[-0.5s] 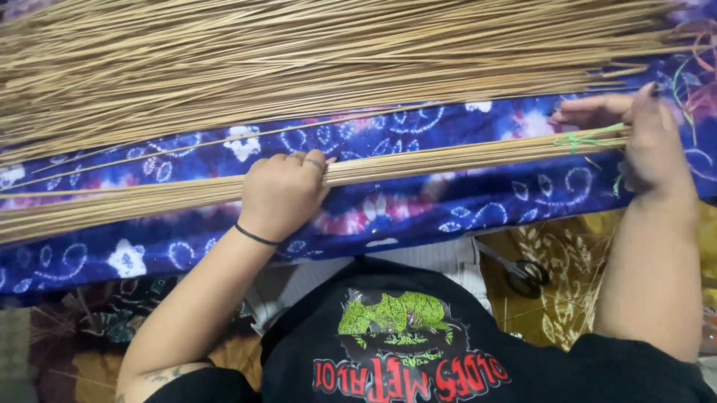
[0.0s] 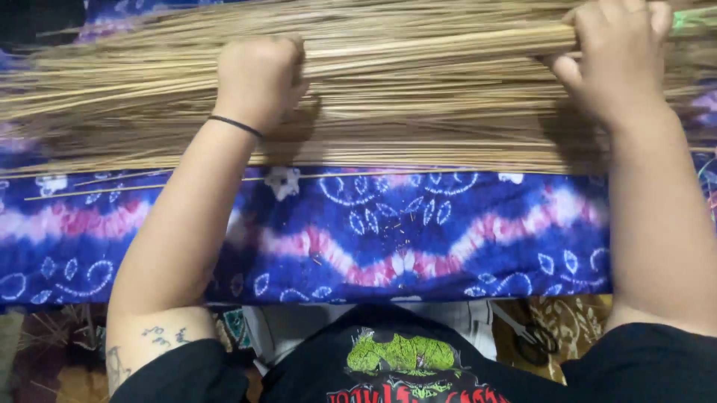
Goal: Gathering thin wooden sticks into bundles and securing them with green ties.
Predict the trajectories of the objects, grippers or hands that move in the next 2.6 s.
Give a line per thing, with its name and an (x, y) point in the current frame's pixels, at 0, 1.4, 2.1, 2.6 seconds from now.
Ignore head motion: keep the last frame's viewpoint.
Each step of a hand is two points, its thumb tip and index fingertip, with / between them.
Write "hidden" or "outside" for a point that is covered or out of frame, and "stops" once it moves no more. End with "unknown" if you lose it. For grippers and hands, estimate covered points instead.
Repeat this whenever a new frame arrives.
single thin wooden stick: (336, 175) (352, 191) (311, 239) (318, 229)
left hand: (299, 76)/(293, 64) (332, 189)/(329, 196) (331, 242)/(324, 226) (338, 155)/(333, 147)
right hand: (562, 58)/(571, 26) (448, 183)/(448, 181) (427, 176)/(426, 166) (430, 167)/(429, 156)

